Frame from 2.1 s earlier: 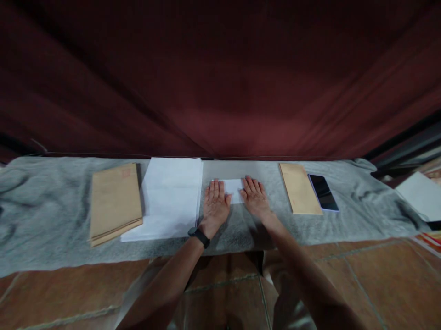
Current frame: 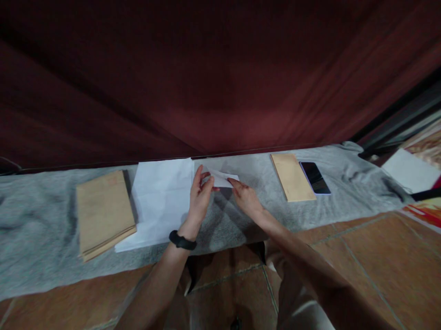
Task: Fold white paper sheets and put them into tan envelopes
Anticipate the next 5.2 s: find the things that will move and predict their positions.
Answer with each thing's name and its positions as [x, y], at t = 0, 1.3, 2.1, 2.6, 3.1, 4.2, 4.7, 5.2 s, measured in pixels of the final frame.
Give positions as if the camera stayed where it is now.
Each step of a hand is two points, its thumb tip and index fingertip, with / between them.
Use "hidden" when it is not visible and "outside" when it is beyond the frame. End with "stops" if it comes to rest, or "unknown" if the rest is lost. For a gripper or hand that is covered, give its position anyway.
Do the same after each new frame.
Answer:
folded white paper sheet: [223, 180] [229, 192] stops
left hand: [211, 179]/[202, 167] [237, 202]/[231, 187] [229, 210]/[224, 192] [224, 211]/[224, 196] [221, 212]/[230, 206] [234, 199]/[225, 184] [225, 199]/[216, 185] [219, 200]/[213, 186]
right hand: [231, 187]/[226, 181] [246, 190]/[246, 190] [224, 199]/[221, 186] [233, 197]/[232, 184] [236, 193]/[235, 182] [232, 203]/[225, 189] [236, 199]/[234, 185] [246, 195]/[246, 183]

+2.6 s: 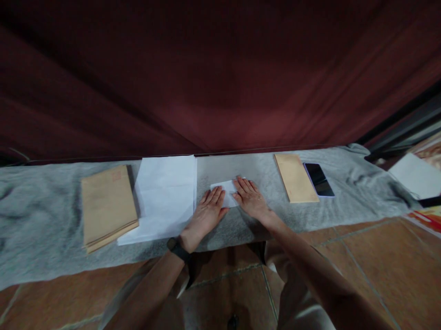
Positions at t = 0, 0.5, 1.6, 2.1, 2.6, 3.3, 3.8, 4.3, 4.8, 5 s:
left hand: [225, 209]/[225, 194] [222, 210]/[231, 204] [236, 197]/[228, 182] [226, 197]/[218, 183] [221, 198]/[215, 184] [222, 198]/[215, 184] [226, 193]/[221, 177] [234, 201]/[230, 187] [221, 199]/[218, 185] [216, 198]/[214, 184]
right hand: [235, 195]/[234, 182] [238, 192]/[237, 181] [233, 202]/[227, 188] [238, 198]/[236, 184] [248, 194]/[249, 183] [244, 192]/[243, 196] [244, 184]/[244, 186] [235, 185]/[232, 176] [237, 192]/[237, 179] [241, 191]/[241, 178]

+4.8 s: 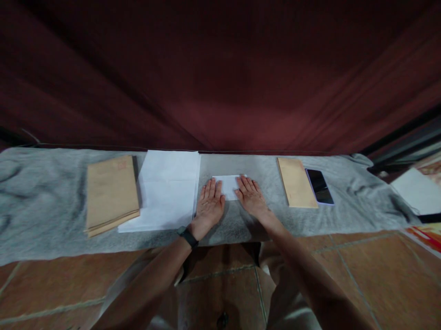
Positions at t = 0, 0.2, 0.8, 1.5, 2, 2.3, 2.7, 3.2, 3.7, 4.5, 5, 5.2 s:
folded white paper sheet: [229, 188] [230, 187] [229, 184] [234, 180] [228, 189] [227, 189] [226, 189] [227, 190] [226, 193] [243, 175] [235, 189] [236, 192]
left hand: [222, 197]/[219, 183] [217, 195]/[215, 181] [219, 189]/[214, 174] [222, 189]/[223, 184] [215, 181]/[217, 170] [237, 201]/[237, 187] [229, 199]/[231, 185] [218, 192]/[215, 179] [213, 188]/[214, 184] [230, 187]/[226, 178] [219, 191]/[222, 182] [212, 185]/[214, 176]
right hand: [237, 192]/[238, 179] [241, 191]/[243, 179] [232, 197]/[231, 182] [244, 180]/[242, 178] [239, 193]/[240, 197] [242, 192]/[242, 196] [230, 197]/[229, 185] [240, 195]/[242, 181] [241, 196]/[241, 184] [246, 181]/[241, 180] [247, 190]/[248, 190] [248, 193]/[248, 193]

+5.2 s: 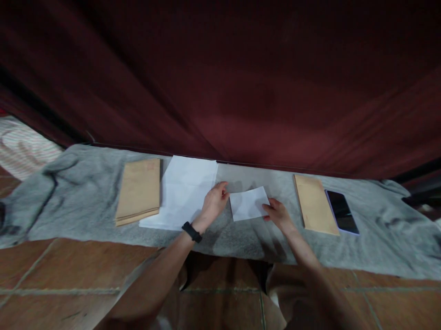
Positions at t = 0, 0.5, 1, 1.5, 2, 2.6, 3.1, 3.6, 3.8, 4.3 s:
folded white paper sheet: [249, 204] [249, 206] [250, 205] [249, 205] [250, 205] [246, 206] [248, 207] [246, 207] [248, 213] [248, 213]
tan envelope: [139, 188] [139, 188] [139, 188] [139, 188] [139, 188] [139, 188] [140, 184] [172, 173] [186, 168] [223, 179]
left hand: [227, 194]/[229, 185] [186, 185]/[177, 172] [157, 186]/[134, 182] [156, 190]/[131, 185] [196, 186]/[190, 174] [239, 216]/[237, 200] [149, 195]/[117, 188] unknown
right hand: [261, 206]/[261, 207] [262, 207]/[261, 207] [261, 206]/[261, 206] [266, 204]/[265, 196] [239, 210]/[238, 198] [248, 207]/[249, 194] [249, 206]/[250, 194] [249, 204]/[249, 193] [240, 202]/[239, 192] [244, 197]/[243, 192]

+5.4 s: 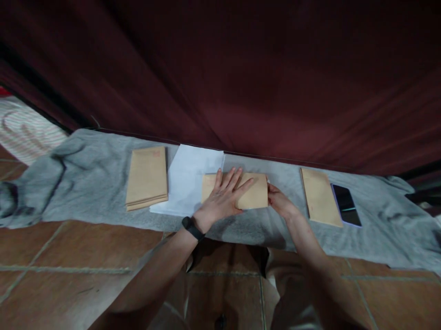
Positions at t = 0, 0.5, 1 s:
left hand: [242, 211]/[252, 180] [239, 205]/[254, 181] [236, 200]/[256, 180]
right hand: [257, 190]/[252, 186] [256, 193]/[252, 186] [268, 184]/[269, 189]

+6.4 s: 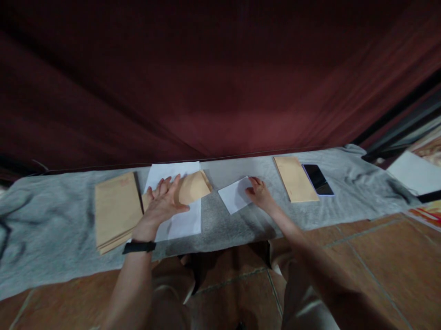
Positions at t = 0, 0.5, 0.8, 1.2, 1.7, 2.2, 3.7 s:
left hand: [186, 206]/[178, 177] [244, 215]/[243, 195] [241, 209]/[238, 193] [235, 209]/[234, 194] [232, 207]/[228, 192] [229, 209]/[226, 194] [234, 210]/[232, 196]
right hand: [248, 189]/[246, 179] [249, 188]/[249, 178] [250, 188]/[250, 177] [229, 200]/[227, 189] [241, 194]/[241, 182] [247, 193]/[248, 182] [252, 193]/[250, 181]

